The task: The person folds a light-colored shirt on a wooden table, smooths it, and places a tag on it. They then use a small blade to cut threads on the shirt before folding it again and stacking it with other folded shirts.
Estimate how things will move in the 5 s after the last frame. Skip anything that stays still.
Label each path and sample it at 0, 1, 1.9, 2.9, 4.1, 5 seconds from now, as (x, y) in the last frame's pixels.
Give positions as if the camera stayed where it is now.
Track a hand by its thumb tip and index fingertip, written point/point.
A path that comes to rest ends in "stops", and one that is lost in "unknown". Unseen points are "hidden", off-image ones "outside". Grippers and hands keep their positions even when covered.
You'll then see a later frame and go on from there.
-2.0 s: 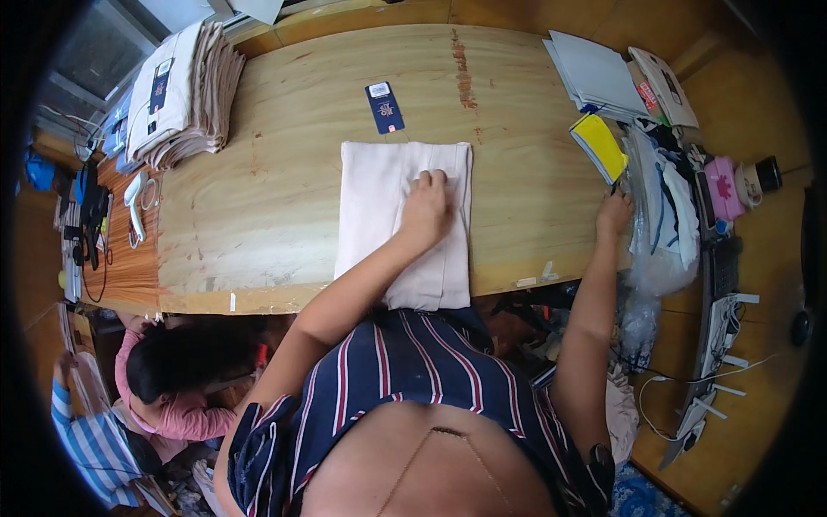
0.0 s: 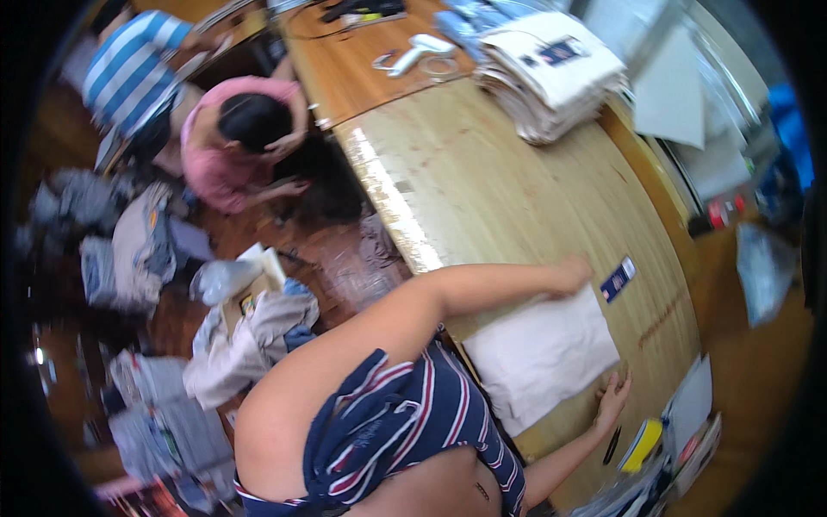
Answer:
pale pink shirt: (543, 355) (598, 310) (576, 332) (583, 318) (528, 351) (530, 350)
left hand: (569, 285)/(577, 276) (516, 316)/(535, 327) (502, 363)/(522, 350) (476, 344)/(494, 340) (540, 282)/(550, 275) (568, 269)/(566, 269)
right hand: (610, 376)/(623, 373) (566, 424)/(570, 410) (540, 414)/(551, 406) (517, 412)/(534, 398) (591, 354)/(599, 339) (601, 354)/(601, 345)

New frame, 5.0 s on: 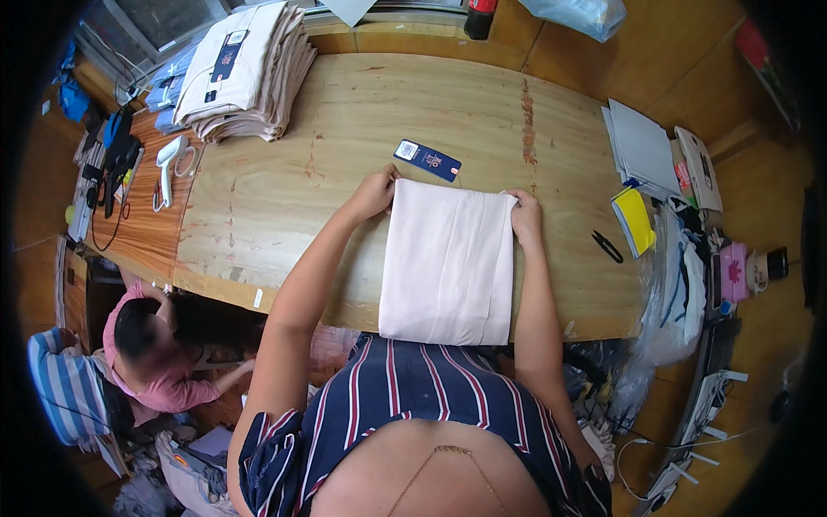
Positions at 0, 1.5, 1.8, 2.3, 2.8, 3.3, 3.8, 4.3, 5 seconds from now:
pale pink shirt: (448, 262) (459, 243) (458, 247) (454, 252) (460, 248) (459, 244) (253, 115) (196, 52) (225, 51)
navy hang tag: (428, 160) (428, 160) (478, 268) (486, 257) (203, 51) stops
left hand: (398, 184)/(399, 184) (398, 307)/(403, 297) (441, 327)/(447, 289) (429, 344)/(440, 319) (406, 304)/(375, 270) (423, 298)/(391, 285) (232, 176)/(229, 169) (206, 70)/(180, 64) (235, 28)/(237, 10)
right hand: (510, 199)/(504, 194) (519, 310)/(508, 304) (506, 283)/(486, 270) (495, 240)/(480, 236) (504, 286)/(520, 266) (511, 279)/(502, 270) (349, 148)/(355, 125) (255, 64)/(262, 58) (591, 235)/(591, 228)

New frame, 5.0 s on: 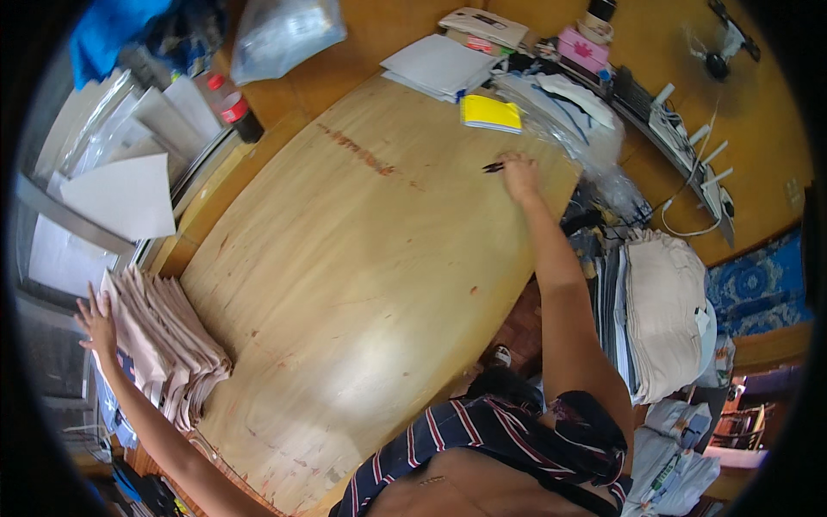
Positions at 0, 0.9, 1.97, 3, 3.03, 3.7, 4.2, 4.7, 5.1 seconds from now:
pale pink shirt: (665, 310) (665, 310) (674, 295) (521, 427) (510, 436) (346, 312) (333, 258) (326, 225) (392, 276)
black thread snips: (496, 167) (484, 112) stops
left hand: (108, 320)/(93, 303) (583, 308)/(582, 276) (574, 298)/(586, 269) (689, 503)/(660, 515) unknown
right hand: (491, 167)/(485, 163) (659, 377)/(659, 382) (665, 293)/(663, 288) (630, 306)/(621, 297) (625, 300)/(616, 291) outside unknown

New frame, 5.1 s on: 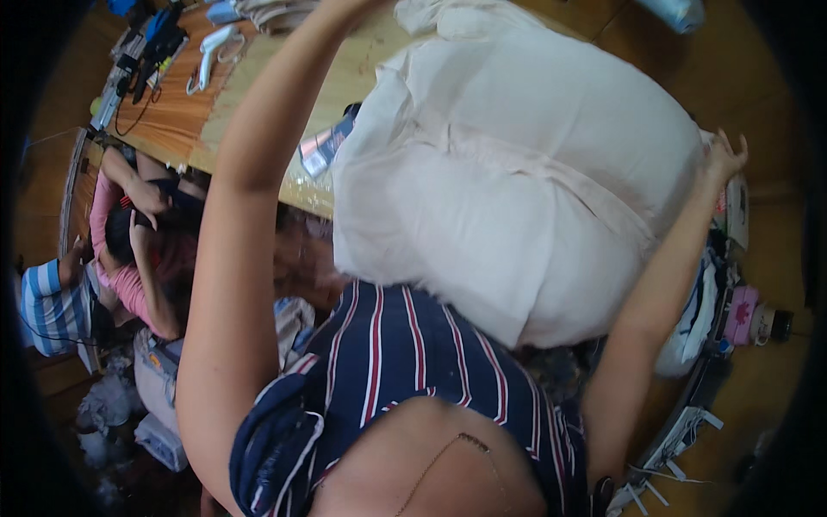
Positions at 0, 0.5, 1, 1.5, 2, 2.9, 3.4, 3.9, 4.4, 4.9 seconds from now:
pale pink shirt: (510, 181) (500, 173) (509, 172) (511, 168) (501, 164) (510, 172) (506, 179) (502, 172) (536, 181) (519, 176)
black thread snips: (682, 241) (682, 241) (682, 241) (682, 241) (682, 241) (682, 241) (682, 241) (682, 241) (682, 241) (610, 214)
left hand: outside (399, 161)/(399, 144) (420, 167)/(420, 155) (422, 159)/(420, 152) (411, 151)/(402, 142) (390, 145)/(400, 132) (420, 182)/(421, 154) (410, 180)/(415, 151) (442, 172)/(444, 169) (442, 157)/(442, 159)
right hand: (713, 141)/(733, 141) (451, 157)/(444, 145) (459, 168)/(459, 160) (473, 169)/(475, 155) (471, 172)/(475, 160) (575, 198)/(580, 187) (452, 196)/(447, 172) (489, 210)/(484, 195) (667, 277)/(669, 273) (674, 253)/(676, 253)

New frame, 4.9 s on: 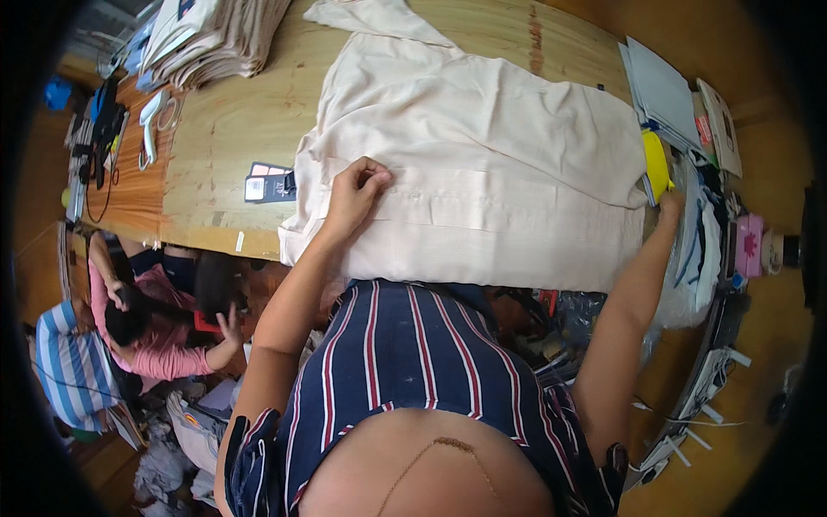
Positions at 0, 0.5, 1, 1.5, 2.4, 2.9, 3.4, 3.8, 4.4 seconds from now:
pale pink shirt: (472, 168) (460, 172) (465, 166) (467, 162) outside (408, 81) (436, 138) (428, 140) (431, 143)
black thread snips: (567, 180) (431, 187) (438, 188) (646, 236) stops
left hand: (385, 174)/(386, 176) (384, 174)/(384, 178) (373, 183)/(370, 186) (303, 101)/(295, 102) unknown
right hand: (665, 190)/(667, 188) (438, 200)/(434, 181) (455, 196)/(455, 175) (641, 165)/(654, 160) unknown

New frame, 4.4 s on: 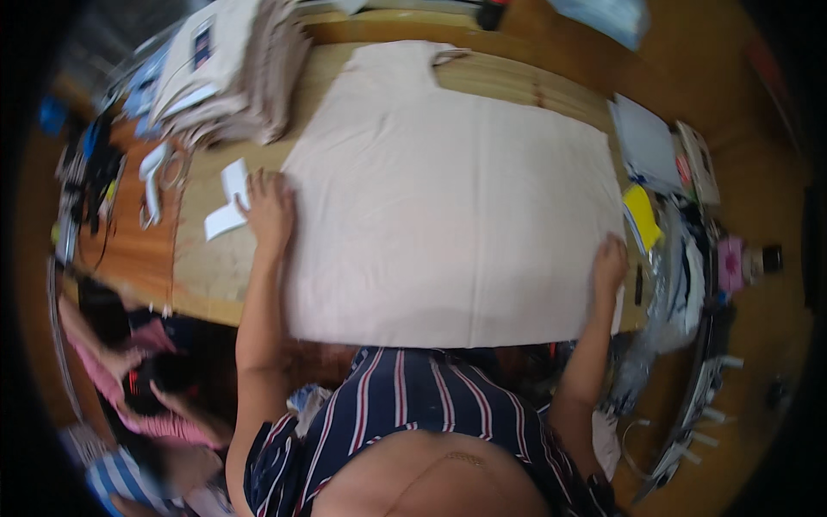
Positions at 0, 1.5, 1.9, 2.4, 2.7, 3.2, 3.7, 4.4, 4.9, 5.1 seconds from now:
pale pink shirt: (446, 213) (459, 205) (459, 205) (459, 205) (459, 205) (459, 205) (464, 199) (454, 209) (458, 257) (448, 265)
cardboard folding sheet: hidden (658, 95) (377, 249) (360, 240) (356, 237) (361, 246) (377, 246) (380, 289) stops
left hand: (292, 189)/(281, 169) (285, 299)/(273, 285) (310, 274)/(290, 246) (308, 276)/(297, 259) (315, 293)/(303, 281) (315, 293)/(305, 279) (287, 183)/(284, 173) (294, 101)/(290, 83) (327, 299)/(322, 260) (332, 300)/(322, 283)
right hand: (599, 244)/(606, 231) (646, 212)/(655, 198) (446, 282)/(447, 260) (426, 272)/(440, 232) (419, 276)/(435, 232) (417, 281)/(435, 234) (589, 129)/(599, 123) (605, 130)/(605, 122) (644, 260)/(643, 252) (637, 288)/(633, 281)

